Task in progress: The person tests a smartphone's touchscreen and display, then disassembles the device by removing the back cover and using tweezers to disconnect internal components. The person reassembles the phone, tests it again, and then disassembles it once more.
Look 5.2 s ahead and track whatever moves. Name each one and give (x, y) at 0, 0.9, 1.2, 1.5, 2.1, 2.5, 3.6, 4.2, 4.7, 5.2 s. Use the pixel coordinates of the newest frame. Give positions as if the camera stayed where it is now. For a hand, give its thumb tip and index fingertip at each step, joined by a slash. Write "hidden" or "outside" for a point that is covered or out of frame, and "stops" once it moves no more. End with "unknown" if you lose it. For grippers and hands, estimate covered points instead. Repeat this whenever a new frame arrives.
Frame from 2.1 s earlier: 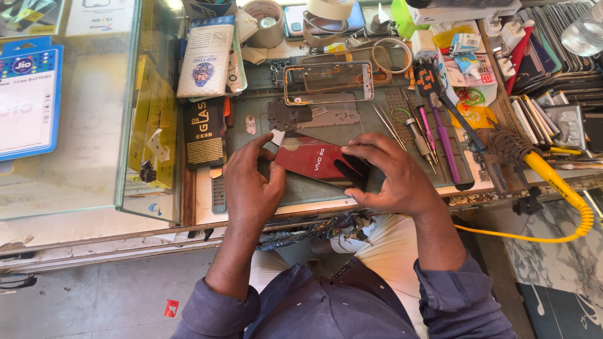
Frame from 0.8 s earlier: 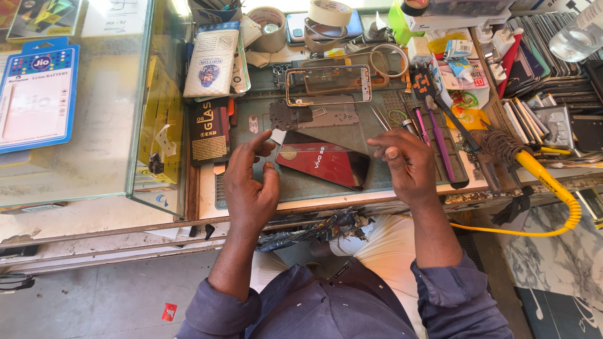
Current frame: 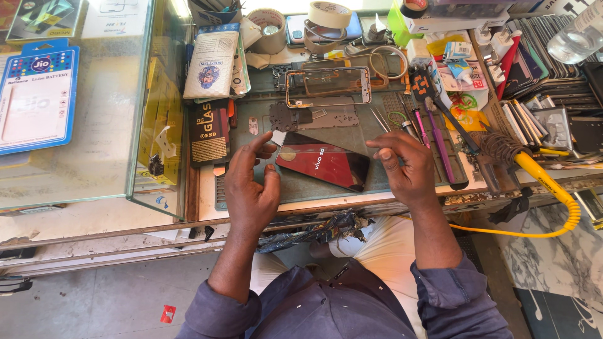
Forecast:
left hand: (267, 169)/(268, 133) (277, 165)/(282, 151) (281, 166)/(281, 162) (283, 166)/(283, 161) (284, 166)/(284, 160) (286, 166)/(286, 161) stops
right hand: (380, 150)/(372, 143) (435, 143)/(402, 132) (414, 138)/(392, 136) (410, 138)/(390, 137) (407, 137)/(389, 139) (405, 138)/(387, 140) (409, 140)/(388, 143) (423, 137)/(397, 137) (417, 135)/(393, 137) (413, 136)/(390, 140)

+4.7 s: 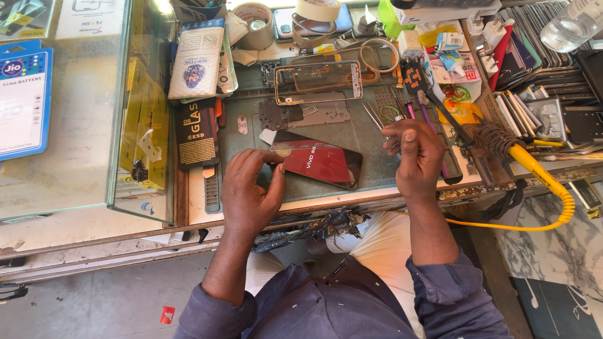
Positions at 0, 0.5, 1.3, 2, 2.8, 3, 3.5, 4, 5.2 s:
left hand: (279, 167)/(277, 160) (279, 167)/(279, 161) (278, 168)/(274, 166) (279, 166)/(275, 163) (279, 166)/(275, 163) (279, 166)/(275, 163) (278, 164)/(273, 158) (277, 164)/(272, 153) (265, 165)/(265, 146)
right hand: (411, 131)/(387, 133) (406, 131)/(384, 136) (399, 136)/(379, 145) (387, 140)/(369, 144) (379, 140)/(368, 142) (378, 139)/(368, 142) (368, 140)/(364, 143) (364, 143)/(361, 142) (368, 173)/(355, 162)

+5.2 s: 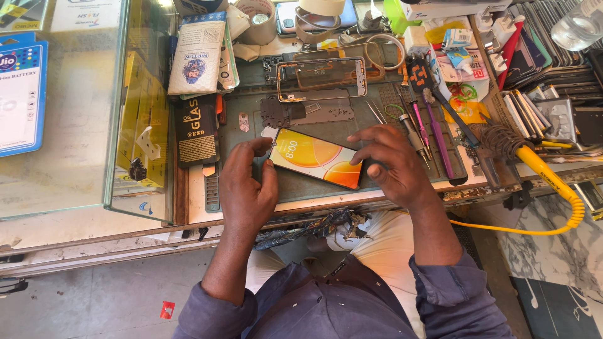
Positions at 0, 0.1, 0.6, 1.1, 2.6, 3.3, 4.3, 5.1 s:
left hand: (265, 163)/(266, 143) (265, 164)/(266, 142) (264, 164)/(265, 140) (261, 163)/(264, 139) (262, 164)/(264, 140) (262, 164)/(263, 141) (257, 164)/(255, 134) (260, 165)/(260, 137)
right hand: (371, 173)/(357, 161) (364, 178)/(354, 166) (360, 184)/(341, 157) (367, 181)/(357, 164) (349, 165)/(326, 158) (372, 152)/(332, 134) (382, 152)/(341, 139) (389, 156)/(347, 139)

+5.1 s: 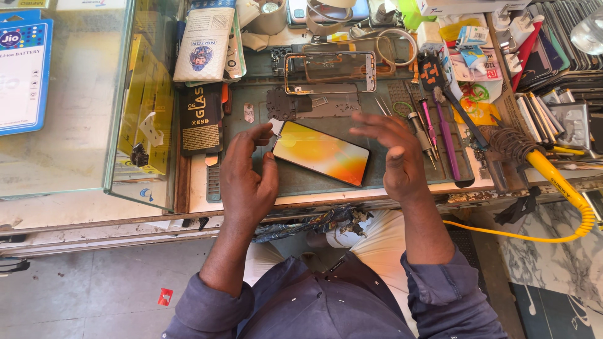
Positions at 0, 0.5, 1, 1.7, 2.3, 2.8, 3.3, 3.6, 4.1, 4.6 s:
left hand: (266, 156)/(267, 127) (265, 156)/(268, 127) (266, 156)/(268, 127) (266, 155)/(268, 127) (267, 157)/(270, 129) (277, 156)/(279, 137) (276, 156)/(279, 137) (273, 156)/(277, 136) (271, 156)/(273, 133) (270, 155)/(272, 133)
right hand: (399, 152)/(356, 133) (406, 144)/(365, 138) (416, 146)/(370, 138) (412, 144)/(369, 137) (410, 145)/(369, 135) (411, 148)/(370, 136) (403, 166)/(359, 148) (407, 164)/(359, 148) (409, 157)/(362, 145) (406, 155)/(363, 145)

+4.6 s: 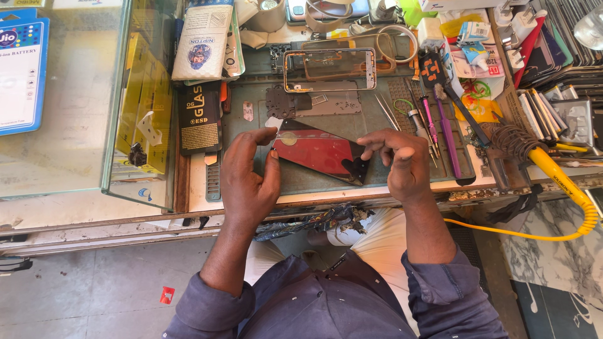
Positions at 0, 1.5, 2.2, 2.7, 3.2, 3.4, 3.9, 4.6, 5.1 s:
right hand: (407, 154)/(363, 143) (404, 152)/(361, 147) (410, 152)/(363, 145) (410, 151)/(364, 144) (410, 150)/(364, 144) (411, 148)/(364, 143) (411, 149)/(365, 143) (407, 147)/(364, 143) (397, 166)/(356, 153)

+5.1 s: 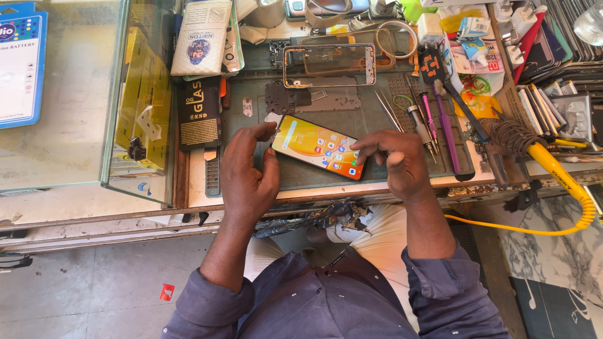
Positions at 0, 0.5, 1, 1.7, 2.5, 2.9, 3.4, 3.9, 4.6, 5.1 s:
right hand: (398, 161)/(356, 149) (420, 142)/(368, 142) (417, 142)/(367, 141) (356, 197)/(325, 147) (354, 176)/(334, 143) (353, 176)/(335, 144) (348, 181)/(332, 145) (348, 180)/(332, 145) (342, 186)/(326, 150) (347, 169)/(337, 141)

